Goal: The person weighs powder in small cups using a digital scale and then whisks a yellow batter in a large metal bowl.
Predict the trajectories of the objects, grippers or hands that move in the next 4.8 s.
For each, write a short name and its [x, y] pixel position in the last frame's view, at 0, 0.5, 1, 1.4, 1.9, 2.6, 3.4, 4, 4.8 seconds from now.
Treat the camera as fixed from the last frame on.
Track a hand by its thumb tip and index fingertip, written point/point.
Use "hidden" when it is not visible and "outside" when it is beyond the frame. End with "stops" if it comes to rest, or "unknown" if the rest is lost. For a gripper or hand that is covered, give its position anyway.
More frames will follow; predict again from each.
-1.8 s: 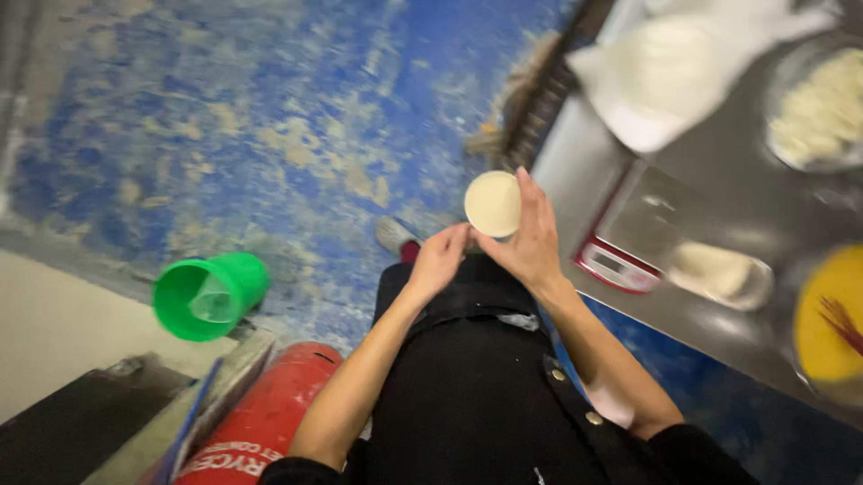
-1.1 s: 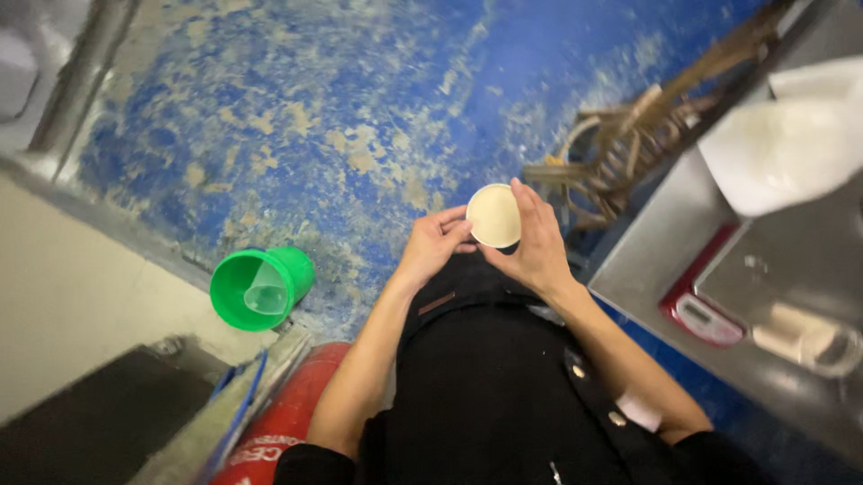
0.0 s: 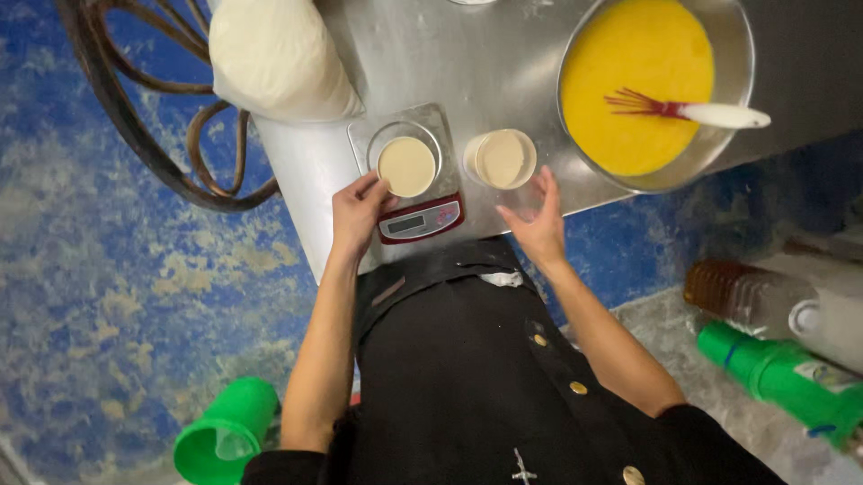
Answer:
clear plastic jar of beige powder: [500, 159] [498, 154] [521, 150] [511, 168] [491, 216] [441, 174] [425, 168] stops
left hand: [383, 181]/[385, 172] [367, 175]/[357, 171] [342, 228]/[313, 208] [340, 232]/[313, 212] [448, 258]/[447, 195] [367, 256]/[338, 230] stops
right hand: [497, 210]/[544, 168] [471, 177]/[523, 131] [494, 181]/[545, 128] [484, 201]/[534, 142] [468, 254]/[518, 181] [442, 200]/[445, 134] [433, 192]/[426, 134] stops

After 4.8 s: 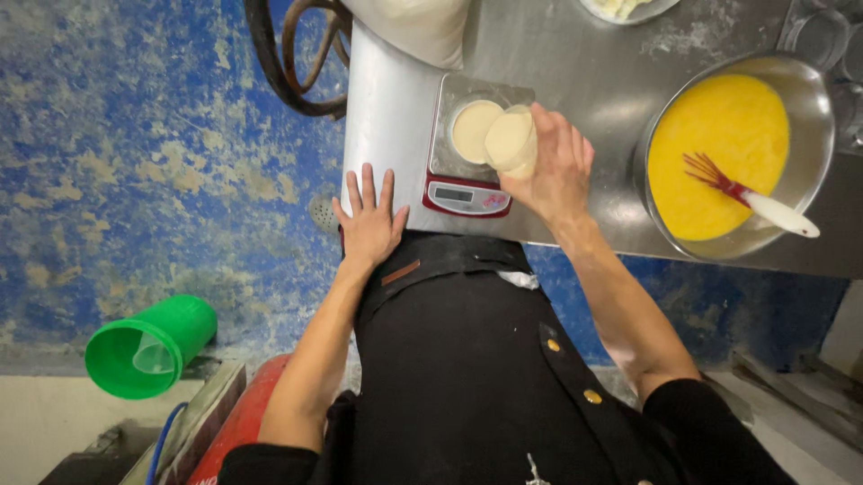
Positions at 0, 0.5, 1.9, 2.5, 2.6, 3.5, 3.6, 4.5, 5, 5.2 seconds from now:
white round lid used as a cup: [476, 131] [476, 131] [476, 131] [478, 131] [477, 131] [243, 208] [203, 215] outside outside outside
clear plastic jar of beige powder: [512, 141] [510, 147] [573, 164] stops
left hand: [406, 210]/[389, 172] [406, 210]/[388, 173] [406, 207]/[389, 167] [500, 167]/[476, 97] [494, 165]/[474, 95] [202, 248]/[104, 180] [150, 261]/[35, 196] outside outside outside
right hand: [506, 171]/[537, 109] [503, 174]/[532, 114] [534, 181]/[612, 151] [554, 221]/[600, 207] [555, 235]/[578, 221] [235, 241]/[176, 167] [194, 248]/[122, 179] outside outside outside

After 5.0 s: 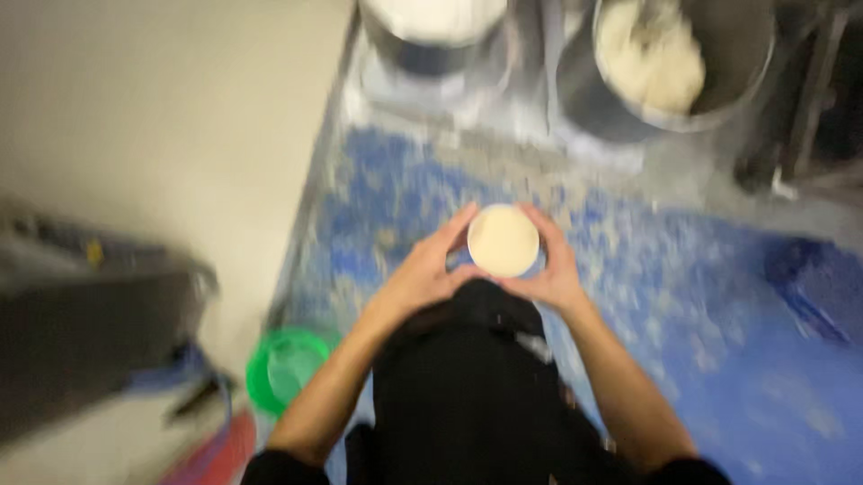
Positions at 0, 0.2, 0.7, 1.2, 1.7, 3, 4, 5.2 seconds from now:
white round lid used as a cup: [503, 241] [490, 139] outside outside outside [294, 294] outside outside
left hand: [483, 270]/[473, 206] [457, 164]/[437, 97] [374, 75]/[344, 50] [373, 31]/[351, 27] [369, 45]/[351, 48] [429, 384]/[431, 385] outside outside
right hand: [496, 275]/[523, 210] [476, 166]/[517, 103] outside outside outside [305, 309]/[260, 271] outside outside

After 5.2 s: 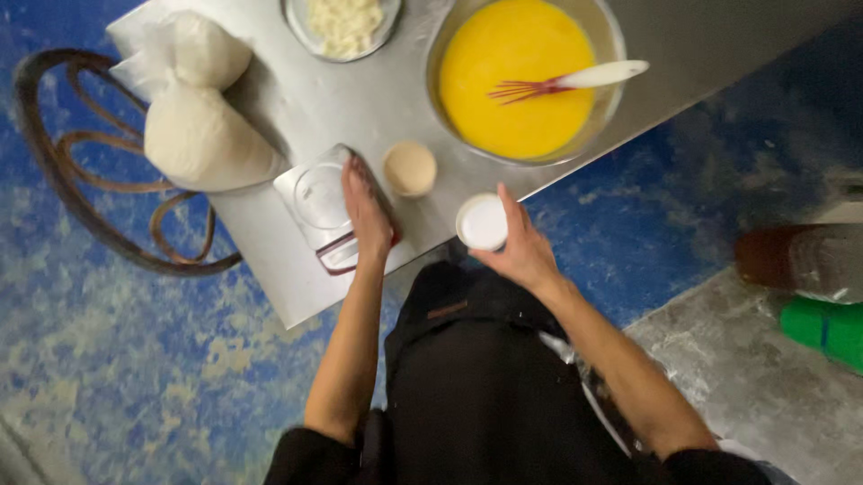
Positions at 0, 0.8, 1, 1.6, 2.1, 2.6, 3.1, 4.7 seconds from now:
white round lid used as a cup: [483, 222] [433, 190] [432, 183] [441, 196] [489, 201] [745, 170] outside outside
clear plastic jar of beige powder: [409, 168] [438, 214] [436, 206] [451, 219] [466, 232] [648, 208] hidden outside
left hand: [362, 175]/[361, 158] [455, 213]/[412, 179] [458, 204]/[414, 173] [458, 220]/[443, 179] [493, 243]/[478, 190] [702, 222]/[683, 155] outside outside
right hand: [473, 252]/[509, 183] [433, 219]/[415, 164] [429, 216]/[418, 170] [426, 219]/[420, 184] [491, 233]/[501, 191] [719, 208]/[776, 166] outside outside

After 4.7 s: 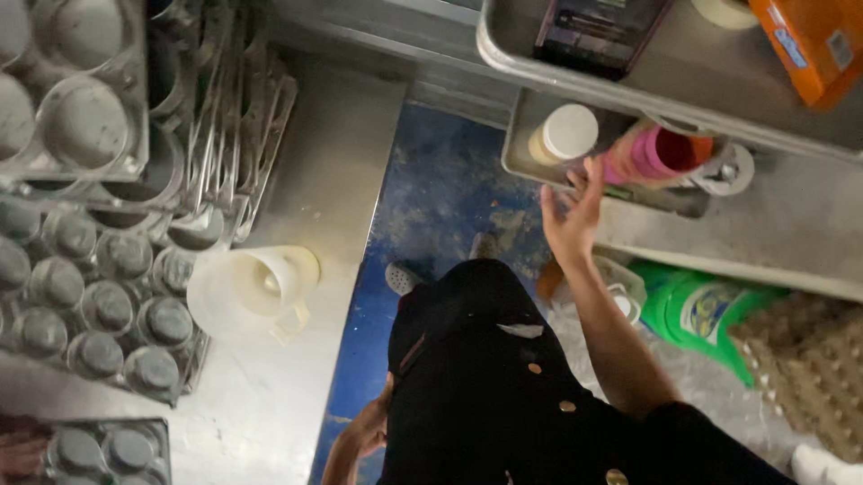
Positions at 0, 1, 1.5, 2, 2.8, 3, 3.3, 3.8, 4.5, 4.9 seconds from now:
left hand: [392, 377]/[422, 406] [369, 340]/[380, 372] [374, 343]/[384, 370] [385, 366]/[385, 355] [386, 398]/[398, 416] [430, 449]/[448, 469] outside outside outside outside

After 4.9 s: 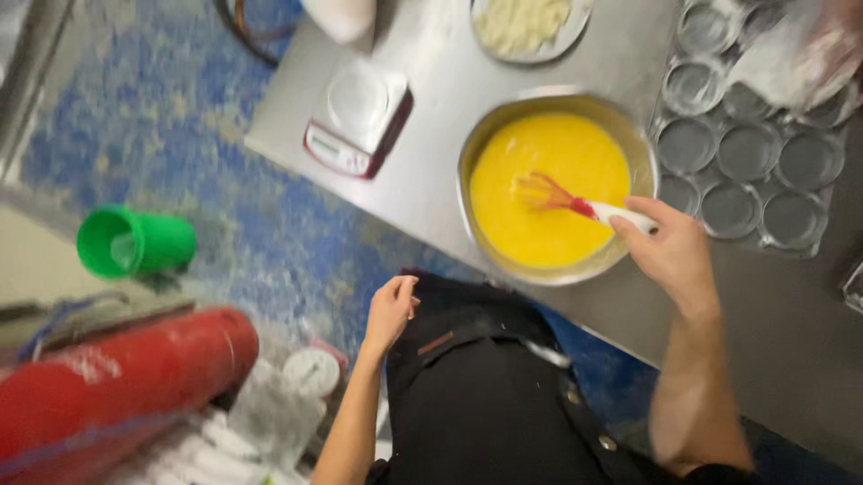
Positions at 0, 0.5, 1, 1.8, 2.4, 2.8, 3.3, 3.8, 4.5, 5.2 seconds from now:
red whisk with white handle: [591, 210] [544, 228] [517, 218] [521, 243] [570, 228] [601, 249] [540, 272] [532, 276] [536, 258] [540, 215]
large metal bowl of yellow batter: [557, 186] [554, 193] [551, 188] [539, 188] [537, 181] [537, 180] [537, 182] [537, 182] [540, 183] [532, 181]
left hand: [409, 275]/[417, 277] [475, 153]/[479, 126] [465, 151]/[474, 126] [456, 149]/[466, 123] [459, 141]/[468, 113] [458, 139]/[467, 114] stops
right hand: [613, 219]/[624, 196] [560, 250]/[566, 231] [503, 221]/[519, 209] [506, 246]/[523, 231] [557, 221]/[581, 204] [586, 243]/[616, 228] [526, 265]/[547, 255] [520, 270]/[538, 257] [528, 257]/[539, 240] [533, 205]/[547, 204]

